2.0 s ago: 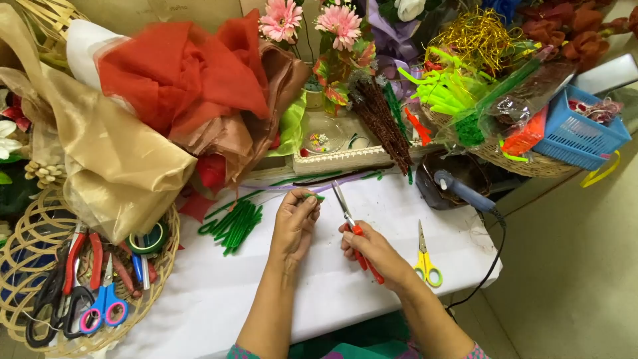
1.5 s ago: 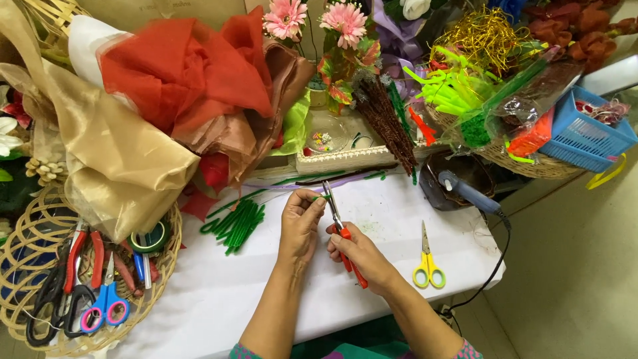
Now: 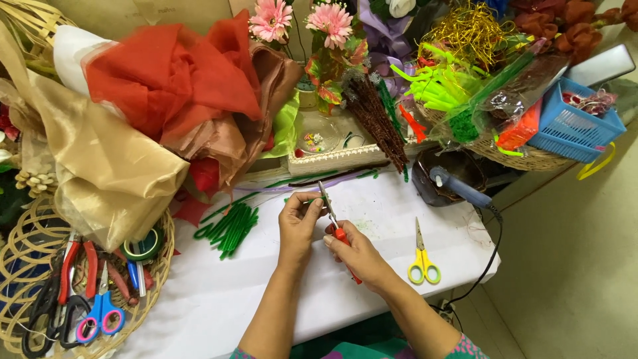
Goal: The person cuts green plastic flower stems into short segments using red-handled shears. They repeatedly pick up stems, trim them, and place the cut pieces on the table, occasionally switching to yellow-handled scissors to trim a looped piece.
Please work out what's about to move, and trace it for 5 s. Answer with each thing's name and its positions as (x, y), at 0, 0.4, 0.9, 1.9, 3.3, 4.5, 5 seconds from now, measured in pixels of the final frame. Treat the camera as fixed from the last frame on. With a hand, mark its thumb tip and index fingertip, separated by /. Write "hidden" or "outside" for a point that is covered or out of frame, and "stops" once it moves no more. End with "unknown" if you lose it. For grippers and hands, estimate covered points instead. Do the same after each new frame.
red-handled shears: (336, 227) (336, 229) (336, 229) (355, 203) (362, 205) stops
yellow-handled scissors: (422, 256) (422, 256) (422, 256) (422, 256) (421, 238) (392, 217) (390, 215)
bunch of short green pipe cleaner pieces: (321, 202) (322, 205) (323, 203) (288, 207) stops
left hand: (321, 199)/(319, 196) (320, 201)/(319, 200) (319, 199)/(320, 198) (294, 194)/(298, 188) (300, 201)/(304, 195) (257, 231)/(256, 229) (251, 245)/(251, 243)
right hand: (326, 238)/(325, 232) (326, 243)/(326, 234) (325, 242)/(327, 238) (345, 228)/(357, 184) (413, 244)/(413, 227) (400, 211)/(396, 213) (400, 211)/(396, 214)

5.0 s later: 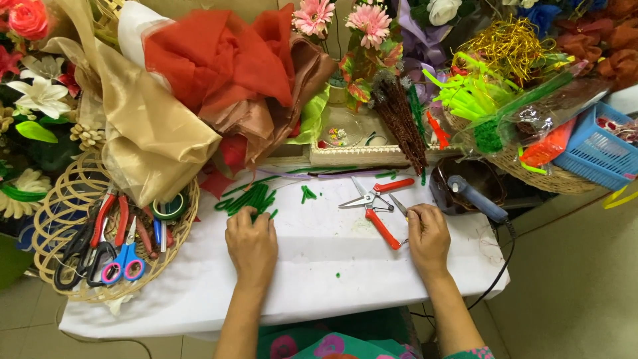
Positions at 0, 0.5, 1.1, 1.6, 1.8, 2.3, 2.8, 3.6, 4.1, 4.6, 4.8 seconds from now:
yellow-handled scissors: (403, 209) (402, 209) (403, 209) (403, 209) (403, 209) (407, 212) (418, 224) stops
long green pipe cleaner: (276, 177) (276, 177) (276, 177) (283, 167) (291, 167) (297, 170) (305, 167) (302, 193) (265, 157) (268, 162) (275, 154)
lilac pipe cleaner: (308, 177) (308, 177) (308, 177) (308, 177) (308, 177) (308, 177) (308, 177) (327, 167) (321, 173) stops
left hand: (267, 222)/(267, 220) (303, 201)/(296, 192) (253, 176)/(249, 184) (255, 167)/(251, 176) (254, 173)/(257, 180) (237, 180)/(245, 175) (250, 184)/(262, 180) (237, 211)/(249, 194) (222, 197)/(230, 178) (277, 216)/(285, 210) (278, 210)/(283, 206)
right hand: (413, 211)/(409, 214) (413, 211)/(409, 213) (412, 211)/(408, 213) (412, 210)/(409, 213) (413, 210)/(410, 213) (419, 212)/(416, 211) (316, 201)/(312, 182) (343, 164)/(338, 162) (369, 176)/(367, 172) (332, 202)/(320, 187) (320, 201)/(311, 187)

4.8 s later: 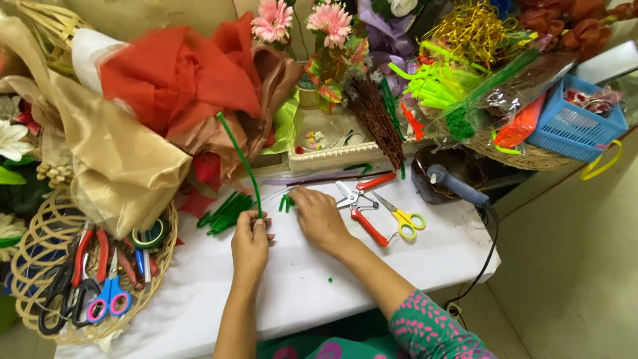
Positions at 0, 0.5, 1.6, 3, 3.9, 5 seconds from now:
long green pipe cleaner: (247, 167) (247, 168) (347, 150) (317, 150) (245, 128) (246, 144)
bunch of short green pipe cleaner pieces: (286, 202) (286, 202) (286, 202) (286, 202) (291, 210) (311, 212)
left hand: (259, 222)/(264, 218) (256, 224)/(262, 218) (310, 197)/(313, 191) (300, 205)/(303, 200) (279, 188)/(278, 185) (289, 191)/(286, 189)
right hand: (300, 208)/(289, 194) (288, 230)/(285, 211) (351, 206)/(346, 196) (321, 188)/(316, 174) (294, 221)/(297, 206) (328, 210)/(325, 207)

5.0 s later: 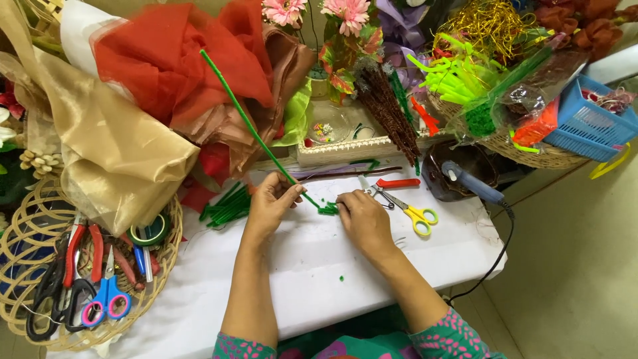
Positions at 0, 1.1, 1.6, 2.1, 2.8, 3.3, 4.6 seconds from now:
long green pipe cleaner: (255, 136) (254, 133) (251, 128) (245, 131) (232, 156) (242, 162) (242, 175)
left hand: (301, 187)/(298, 184) (299, 188)/(295, 185) (298, 186)/(294, 183) (300, 186)/(296, 182) (301, 188)/(298, 187) (313, 190)/(311, 189) (325, 204)/(320, 193)
right hand: (341, 207)/(338, 204) (328, 224)/(326, 215) (325, 203)/(327, 199) (348, 181)/(346, 169) (339, 205)/(337, 201) (334, 194)/(329, 188) (341, 197)/(335, 193)

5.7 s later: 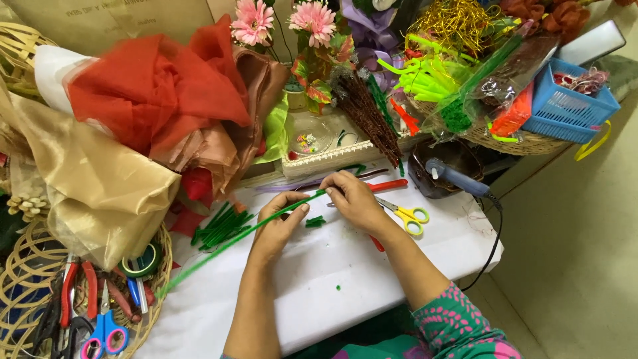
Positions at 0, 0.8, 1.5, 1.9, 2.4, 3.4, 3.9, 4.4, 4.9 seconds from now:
red-handled shears: (377, 197) (377, 197) (377, 197) (377, 197) (377, 197) (377, 197) (377, 197) (362, 197) (367, 220)
long green pipe cleaner: (239, 237) (247, 232) (240, 244) (233, 241) (223, 222) (218, 223) (213, 223) (217, 225) (216, 229)
left hand: (307, 206)/(308, 197) (318, 216)/(312, 186) (313, 202)/(315, 199) (308, 204)/(309, 204) (301, 202)/(302, 203) (300, 202)/(302, 202) (298, 201)/(299, 202) stops
right hand: (330, 189)/(323, 189) (328, 182)/(322, 184) (327, 192)/(322, 191) (325, 193)/(319, 193) (328, 190)/(314, 190) (376, 207)/(373, 201) (368, 233)/(379, 200) (371, 220)/(376, 178) (371, 241)/(372, 228)

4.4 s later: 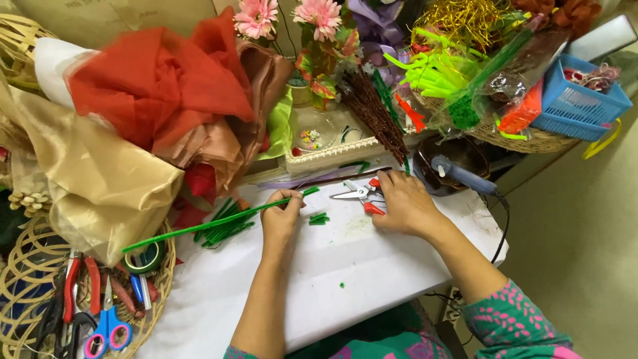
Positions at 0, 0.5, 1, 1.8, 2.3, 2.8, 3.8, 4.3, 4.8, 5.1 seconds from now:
red-handled shears: (367, 194) (372, 218) (334, 227) (330, 220) (332, 220) (331, 221) (381, 214) (368, 213) stops
long green pipe cleaner: (219, 222) (218, 227) (223, 235) (220, 230) (226, 229) (224, 232) (246, 254) (247, 238) (240, 242) (237, 240)
left hand: (300, 198)/(303, 198) (298, 196)/(302, 197) (305, 196)/(306, 198) (306, 198)/(307, 198) (310, 199)/(312, 200) (311, 202)/(312, 203) (314, 198)/(315, 198) (308, 195)/(309, 196) stops
right hand: (375, 218)/(380, 175) (375, 240)/(377, 227) (330, 246)/(340, 239) (321, 238)/(335, 227) (323, 239)/(337, 228) (324, 240)/(335, 235) (378, 238)/(389, 208) (361, 200)/(374, 183) (374, 180)/(368, 171) (370, 172)/(364, 168)

